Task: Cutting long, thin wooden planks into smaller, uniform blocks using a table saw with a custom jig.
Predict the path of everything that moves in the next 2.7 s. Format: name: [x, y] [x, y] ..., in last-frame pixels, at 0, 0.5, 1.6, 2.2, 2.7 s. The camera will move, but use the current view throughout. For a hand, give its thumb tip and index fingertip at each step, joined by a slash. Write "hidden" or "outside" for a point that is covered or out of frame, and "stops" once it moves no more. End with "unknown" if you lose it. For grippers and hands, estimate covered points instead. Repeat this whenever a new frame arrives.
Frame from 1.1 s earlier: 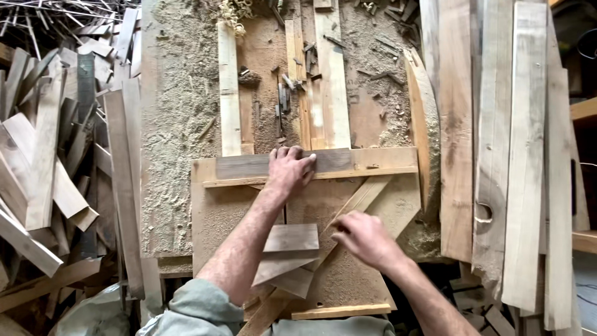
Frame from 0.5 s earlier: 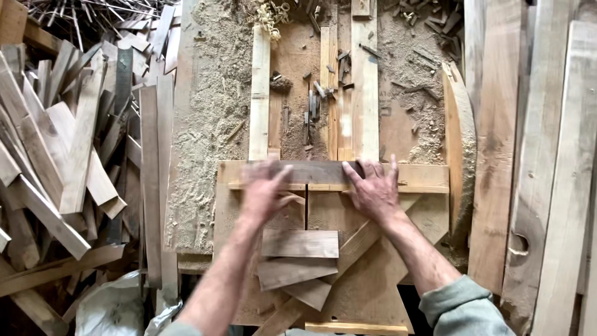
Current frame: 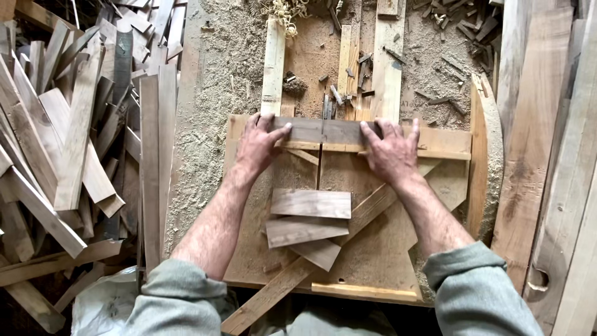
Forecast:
wooden crosscut sled jig: [343, 203] [342, 235] [345, 258] stops
thin dark wooden plank: [322, 132] [324, 161] [279, 281] hidden hidden
stack of short wooden blocks: [310, 225] [310, 225] [309, 315] [296, 303] outside
left hand: [280, 154]/[288, 132] [283, 180]/[287, 158] [272, 297]/[274, 293] [293, 335]/[294, 313] outside/[207, 335]
right hand: [369, 147]/[363, 125] [363, 167]/[367, 146] [301, 301]/[300, 263] [306, 328]/[306, 300] outside

